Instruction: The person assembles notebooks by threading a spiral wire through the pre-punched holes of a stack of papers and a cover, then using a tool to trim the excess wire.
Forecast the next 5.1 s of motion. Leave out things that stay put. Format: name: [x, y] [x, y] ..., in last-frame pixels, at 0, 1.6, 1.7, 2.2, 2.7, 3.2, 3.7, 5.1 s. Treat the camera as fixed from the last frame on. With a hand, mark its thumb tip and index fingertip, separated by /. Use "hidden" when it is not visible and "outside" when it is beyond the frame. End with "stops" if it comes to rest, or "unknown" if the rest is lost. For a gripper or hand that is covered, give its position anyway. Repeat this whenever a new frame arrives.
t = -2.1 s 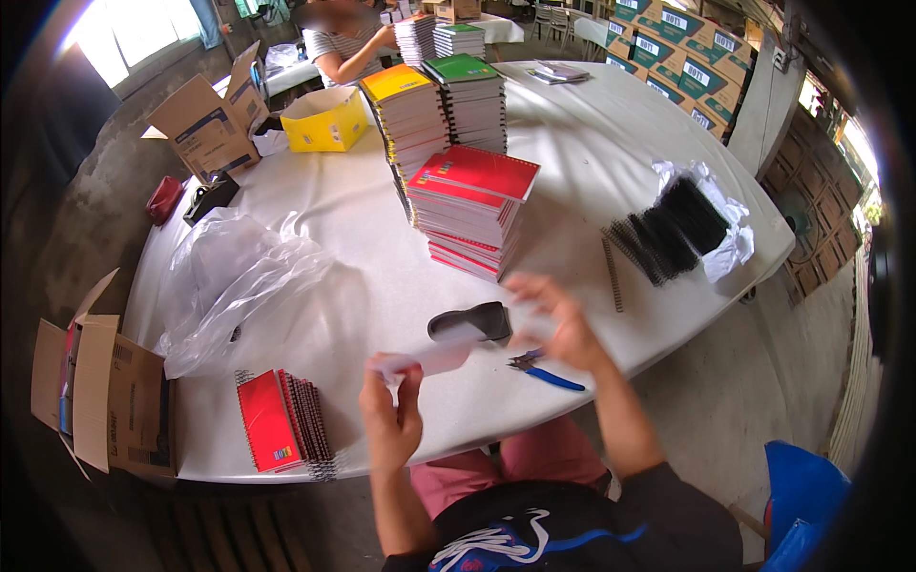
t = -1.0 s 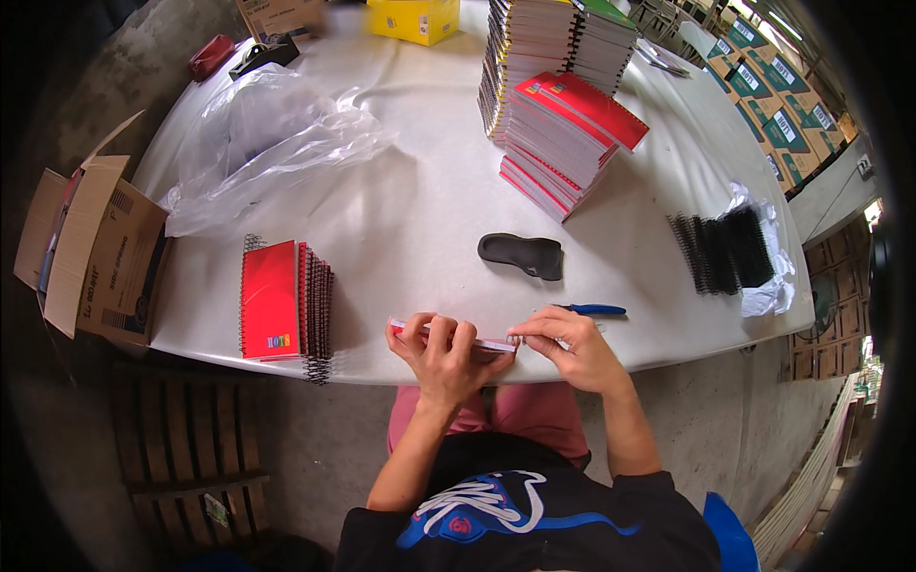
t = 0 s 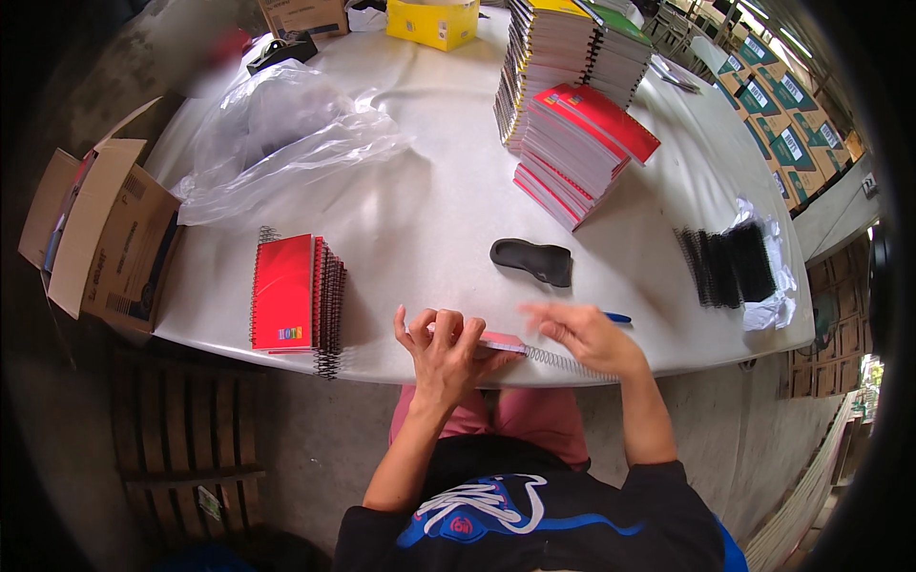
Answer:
red notebook: [475, 340] [484, 337] [459, 327] [488, 330] [490, 308] [488, 302] [478, 323] [293, 290]
black rubber shoe sole: [532, 262] [497, 295] [484, 340] [520, 270] [508, 271] stops
blue-handled wire cutters: [613, 317] [613, 317] [613, 317] [613, 317] [606, 340] [537, 375] [599, 331] [613, 329]
black spiral wire: [570, 365] [514, 342] [511, 346] [501, 319] [499, 303] [511, 298] [489, 303] [246, 283]
left hand: [512, 353]/[476, 329] [498, 341]/[432, 296] [497, 338]/[431, 295] [474, 318]/[435, 299] [473, 323]/[456, 320] [496, 334]/[483, 333] [426, 320]/[413, 300] [252, 332]/[259, 307]
right hand: [540, 330]/[524, 305] [507, 310]/[488, 303] [492, 328]/[471, 319] [558, 276]/[550, 227] [588, 358]/[599, 313] [525, 394]/[517, 355] [593, 346]/[614, 318] [305, 206]/[292, 231]

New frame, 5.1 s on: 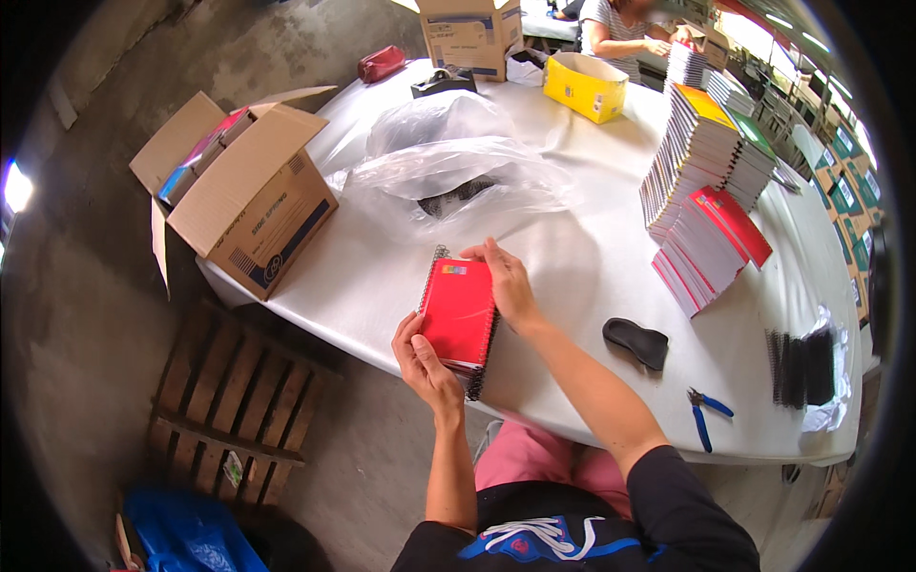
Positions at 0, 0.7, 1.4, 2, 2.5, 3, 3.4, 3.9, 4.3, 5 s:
red notebook: [740, 226] [742, 232] [617, 397] [603, 391] [598, 399] [598, 393] [607, 397] [606, 404] [603, 401] [595, 399]
black rubber shoe sole: [635, 343] [635, 343] [635, 343] [635, 343] [635, 343] [635, 343] [635, 343] [681, 343] [653, 384] [637, 382]
black spiral wire: [428, 290] [447, 292] hidden hidden hidden hidden hidden hidden hidden hidden
black spiral wire: hidden hidden hidden [784, 340] [676, 402] [675, 415] [672, 421] [670, 422] [668, 424] [645, 420]
left hand: [412, 336]/[419, 316] [415, 368]/[388, 344] [628, 410]/[634, 381] [636, 403]/[622, 390] [632, 408]/[611, 394] [631, 408]/[615, 384] [630, 409]/[609, 388] [633, 416]/[600, 390] [629, 415]/[596, 389] [622, 412]/[577, 359]
right hand: [489, 239]/[464, 257] [743, 233]/[763, 224] [760, 358]/[782, 338] [792, 337]/[793, 306] [655, 408]/[656, 391] [648, 411]/[639, 399] [651, 425]/[646, 401] [674, 351]/[670, 342] [662, 397]/[654, 386] [649, 381]/[639, 365]

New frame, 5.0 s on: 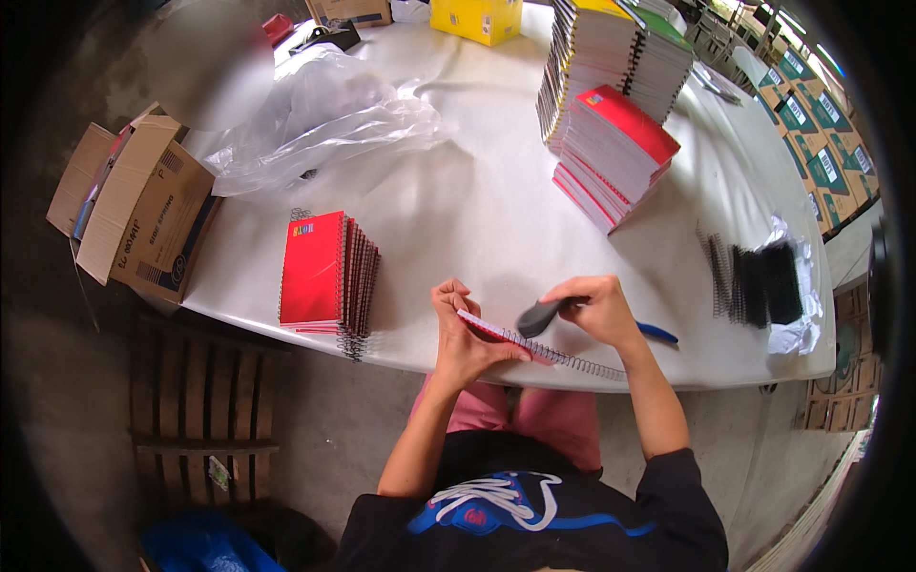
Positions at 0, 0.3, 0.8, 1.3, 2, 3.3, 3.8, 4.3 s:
red notebook: [498, 339] [486, 330] [514, 336] [534, 326] [534, 308] [362, 310] [317, 270] [306, 267]
black rubber shoe sole: [544, 315] [531, 353] [528, 268] stops
blue-handled wire cutters: [648, 333] [648, 333] [648, 333] [639, 340] [547, 352] [638, 328] stops
black spiral wire: [561, 357] [563, 362] [530, 331] [549, 309] [541, 301] [344, 267] [288, 267] [279, 269]
left hand: [532, 350]/[466, 298] [529, 353]/[464, 300] [519, 338]/[463, 301] [508, 312]/[497, 301] [509, 318]/[491, 311] [304, 351]/[276, 342] [283, 297]/[281, 280] [230, 346]/[227, 328]
right hand: [562, 311]/[543, 296] [533, 329]/[515, 317] [557, 286]/[545, 245] [630, 348]/[643, 322] [534, 372]/[535, 334] [392, 284]/[394, 213] [326, 201]/[328, 195] [488, 124]/[518, 70]

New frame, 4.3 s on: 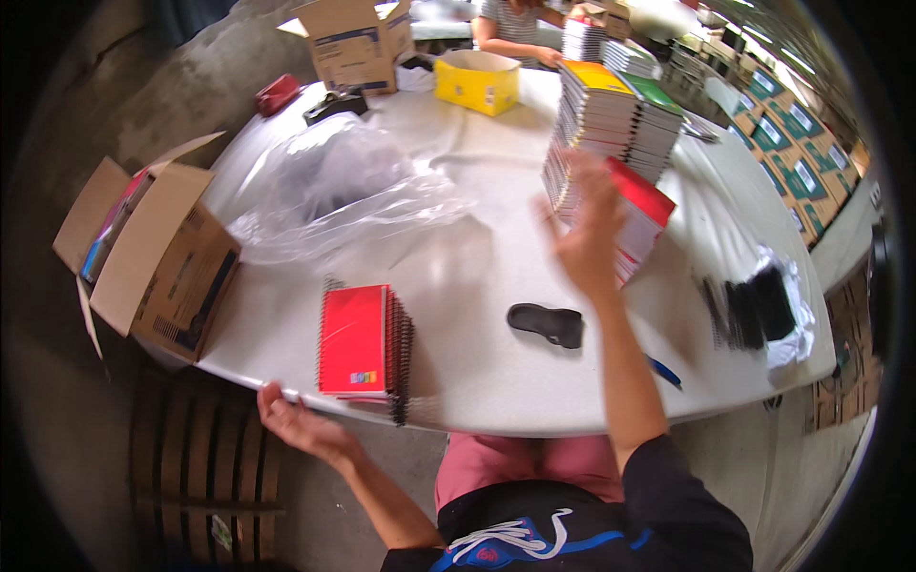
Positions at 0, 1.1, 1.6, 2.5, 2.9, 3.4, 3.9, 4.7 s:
red notebook: [641, 193] [553, 374] [553, 367] [538, 375] [537, 373] [541, 375] [551, 385] [545, 381]
black rubber shoe sole: [545, 325] [545, 325] [545, 325] [545, 325] [545, 325] [545, 325] [576, 309] [600, 362]
black spiral wire: hidden hidden [740, 271] [614, 388] [621, 382] [621, 387] [622, 403] [600, 389]
left hand: [272, 406]/[264, 387] [590, 382]/[573, 366] [589, 371]/[566, 357] [579, 385]/[558, 374] [581, 385]/[559, 373] [575, 385]/[550, 372] [579, 395]/[545, 378] [565, 391]/[529, 370]
right hand: [532, 203]/[560, 154] [705, 309]/[722, 286] [741, 287]/[736, 259] [614, 378]/[597, 378] [612, 374]/[598, 370] [603, 390]/[590, 366] [589, 322]/[577, 306] [594, 365]/[582, 353]

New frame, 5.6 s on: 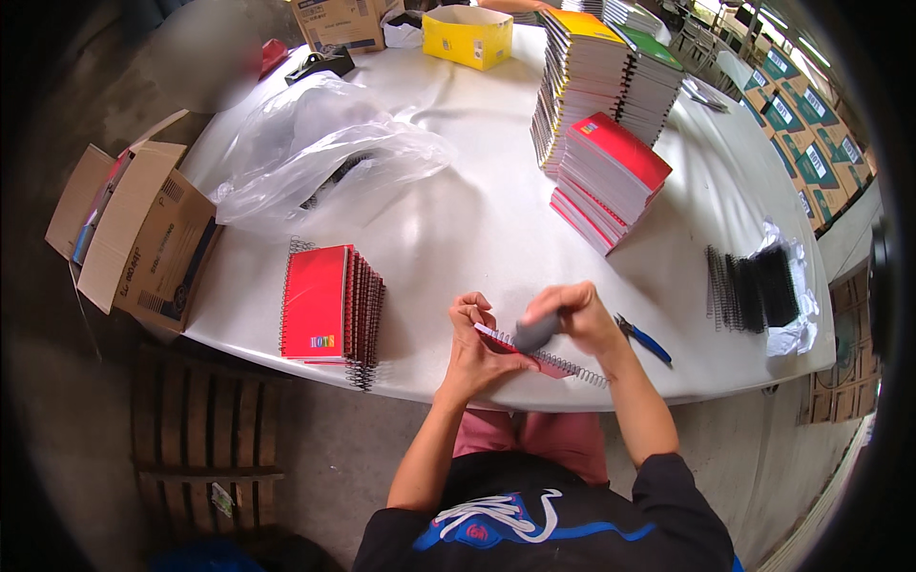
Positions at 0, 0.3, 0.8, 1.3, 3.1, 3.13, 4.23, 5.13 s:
red notebook: [518, 352] [527, 347] [529, 330] [532, 336] [310, 304] [311, 303] [317, 296] [317, 296]
red notebook: [623, 152] [623, 152] [623, 152] [623, 152] [623, 152] [623, 152] [623, 152] [556, 325]
black rubber shoe sole: [538, 330] [560, 287] [584, 296] stops
blue-handled wire cutters: [641, 342] [641, 342] [633, 347] [565, 380] [618, 345] stops
black spiral wire: [548, 359] [542, 340] [541, 318] [540, 330] [349, 305] [351, 305] [343, 309] hidden
left hand: [537, 366]/[480, 316] [526, 343]/[484, 317] [511, 328]/[465, 283] [516, 341]/[448, 318] [290, 338]/[285, 313] [288, 336]/[287, 311] [262, 347]/[266, 319] [554, 353]/[555, 321]
right hand: [540, 329]/[523, 318] [576, 299]/[567, 273] [631, 368]/[649, 337] [546, 399]/[547, 355] [322, 251]/[309, 227] [324, 250]/[315, 228] [346, 219]/[350, 206] [580, 325]/[586, 315]

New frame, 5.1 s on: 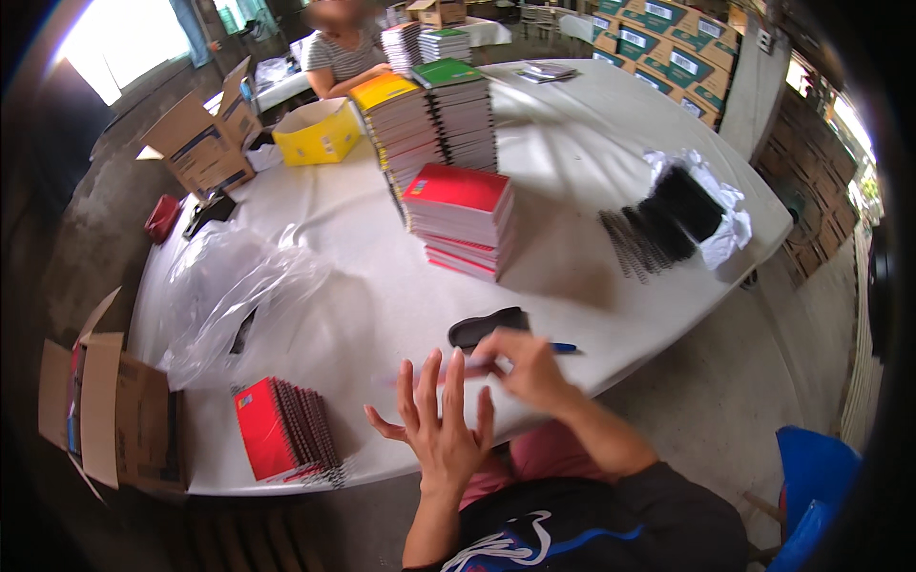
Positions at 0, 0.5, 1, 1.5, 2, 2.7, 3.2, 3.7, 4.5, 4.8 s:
red notebook: [461, 370] [442, 390] [435, 395] [443, 399] [439, 418] [443, 414] [451, 401] [455, 407] [450, 408] [441, 408]
black rubber shoe sole: [487, 326] [487, 326] [487, 326] [487, 326] [487, 326] [487, 326] [487, 326] [474, 322] [488, 381] [484, 420]
black spiral wire: hidden hidden [610, 226] [528, 362] [528, 365] [527, 369] [516, 390] [530, 385] [519, 399] [514, 409]
left hand: [466, 397]/[447, 372] [478, 381]/[442, 382] [466, 380]/[428, 389] [483, 386]/[451, 390] [484, 402]/[459, 420] [488, 407]/[452, 418] [484, 401]/[451, 388] [490, 404]/[448, 403] [481, 410]/[440, 406] [473, 410]/[414, 394]
right hand: [487, 359]/[484, 349] [612, 235]/[617, 227] [595, 234]/[586, 224] [501, 378]/[490, 366] [510, 395]/[499, 391] [510, 411]/[498, 410] [505, 392]/[487, 373] [501, 327]/[478, 312] [503, 371]/[476, 368] [493, 388]/[468, 387]

